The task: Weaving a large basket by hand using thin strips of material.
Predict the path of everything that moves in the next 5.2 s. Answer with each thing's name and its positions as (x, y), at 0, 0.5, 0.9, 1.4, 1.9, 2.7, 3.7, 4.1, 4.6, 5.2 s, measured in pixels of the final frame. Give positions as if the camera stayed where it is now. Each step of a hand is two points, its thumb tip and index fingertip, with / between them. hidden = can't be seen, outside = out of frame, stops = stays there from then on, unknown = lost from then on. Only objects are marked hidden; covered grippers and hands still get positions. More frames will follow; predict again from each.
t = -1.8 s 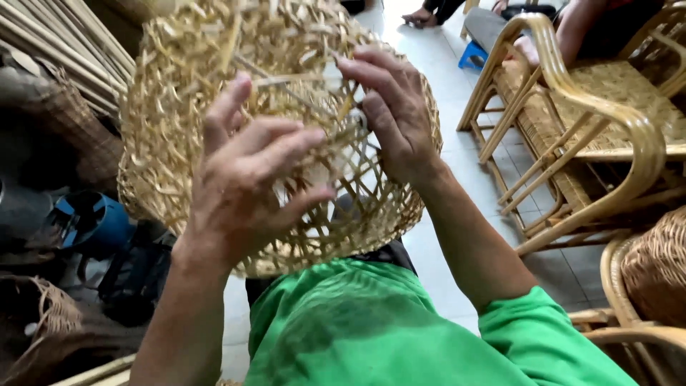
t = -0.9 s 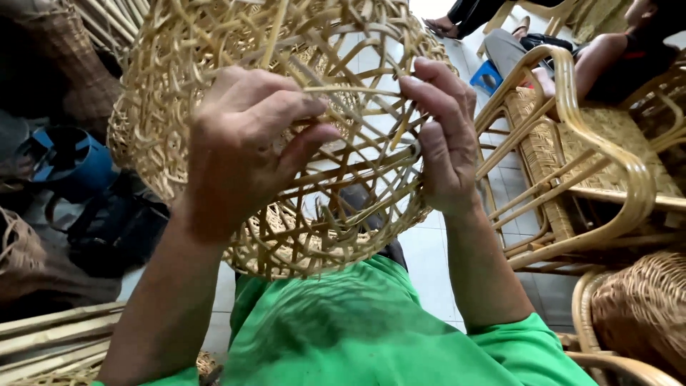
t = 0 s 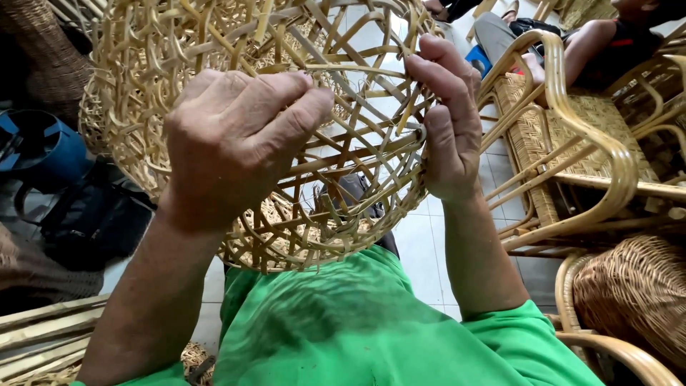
large open-weave rattan basket: (263, 113) (258, 112) (256, 116) (269, 99) (262, 94) (241, 97) (285, 109) (269, 115) (262, 125) (265, 123)
left hand: (328, 90)/(329, 94) (338, 98)/(335, 90) (338, 90)/(331, 78) (327, 90)/(321, 78) (331, 97)/(323, 82) (362, 112)/(359, 83) (317, 98)/(316, 49) (332, 207)/(320, 163) (368, 174)/(352, 168) (325, 150)/(322, 131)
right hand: (435, 113)/(415, 67) (439, 113)/(419, 66) (439, 108)/(421, 60) (438, 112)/(420, 68) (439, 113)/(421, 69) (463, 102)/(445, 59) (435, 91)/(416, 48) (446, 93)/(427, 55) (444, 95)/(425, 61) (441, 100)/(423, 62)

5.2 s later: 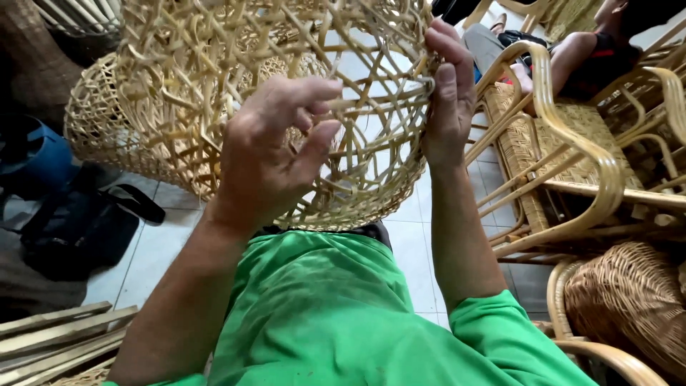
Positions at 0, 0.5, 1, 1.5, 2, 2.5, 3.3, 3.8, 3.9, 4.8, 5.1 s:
large open-weave rattan basket: (277, 86) (276, 88) (279, 73) (279, 71) (285, 72) (300, 64) (295, 72) (279, 82) stops
left hand: (334, 112)/(333, 91) (342, 154)/(350, 111) (336, 156)/(327, 127) (345, 165)/(327, 123) (377, 168)/(359, 126) (379, 140)/(356, 135) (358, 168)/(360, 108) (356, 155)/(352, 114) (364, 159)/(353, 112) (375, 132)/(362, 106) (373, 135)/(363, 101)
right hand: (444, 71)/(427, 36) (444, 71)/(428, 37) (443, 72)/(430, 37) (443, 71)/(429, 38) (441, 78)/(427, 43) (437, 78)/(424, 42) (387, 152)/(384, 94) (409, 127)/(395, 96) (412, 122)/(397, 95) (378, 156)/(377, 135) (377, 154)/(377, 141)

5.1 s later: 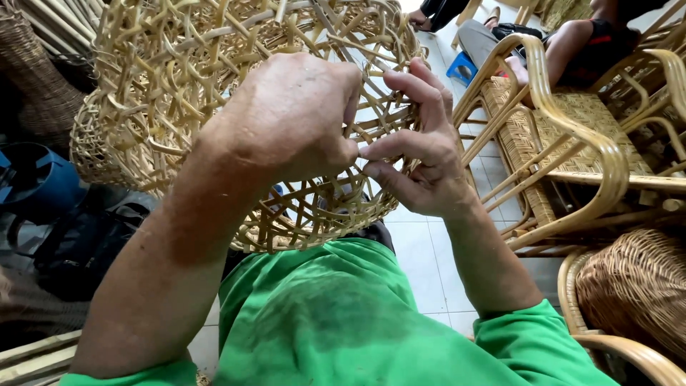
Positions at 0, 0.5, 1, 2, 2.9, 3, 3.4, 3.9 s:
large open-weave rattan basket: (259, 107) (258, 107) (257, 101) (254, 100) (249, 104) (247, 107) stops
left hand: (359, 152)/(346, 119) (354, 162)/(340, 124) (342, 181)/(331, 145) (330, 158)/(327, 160) (330, 154)/(315, 133) (340, 163)/(316, 136) (336, 162)/(313, 139) (337, 166)/(324, 141)
right hand: (365, 171)/(364, 157) (360, 169)/(361, 161) (391, 176)/(376, 158) (396, 92)/(361, 77) (356, 161)/(354, 100) (345, 165)/(354, 105) (336, 169)/(353, 110) (333, 165)/(355, 113)

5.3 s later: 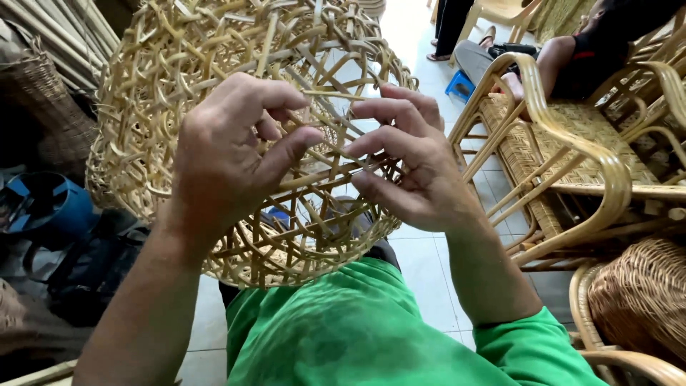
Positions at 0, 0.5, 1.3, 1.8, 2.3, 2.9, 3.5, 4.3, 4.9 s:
large open-weave rattan basket: (255, 134) (245, 136) (240, 142) (240, 144) (245, 144) (244, 141) (244, 142) (245, 141) (225, 164)
left hand: (318, 129)/(301, 110) (333, 142)/(327, 125) (335, 167)/(344, 146) (336, 167)/(358, 155) (330, 181)/(357, 164) (333, 185)/(350, 170) (325, 183)/(343, 163) (332, 156)/(313, 157) (293, 241)/(280, 205)
right hand: (351, 179)/(347, 156) (365, 184)/(370, 174) (369, 167)/(376, 170) (376, 173)/(381, 176) (381, 179)/(378, 181) (380, 190)/(374, 188) (359, 191)/(366, 187) (336, 163)/(359, 140) (443, 153)/(428, 143)

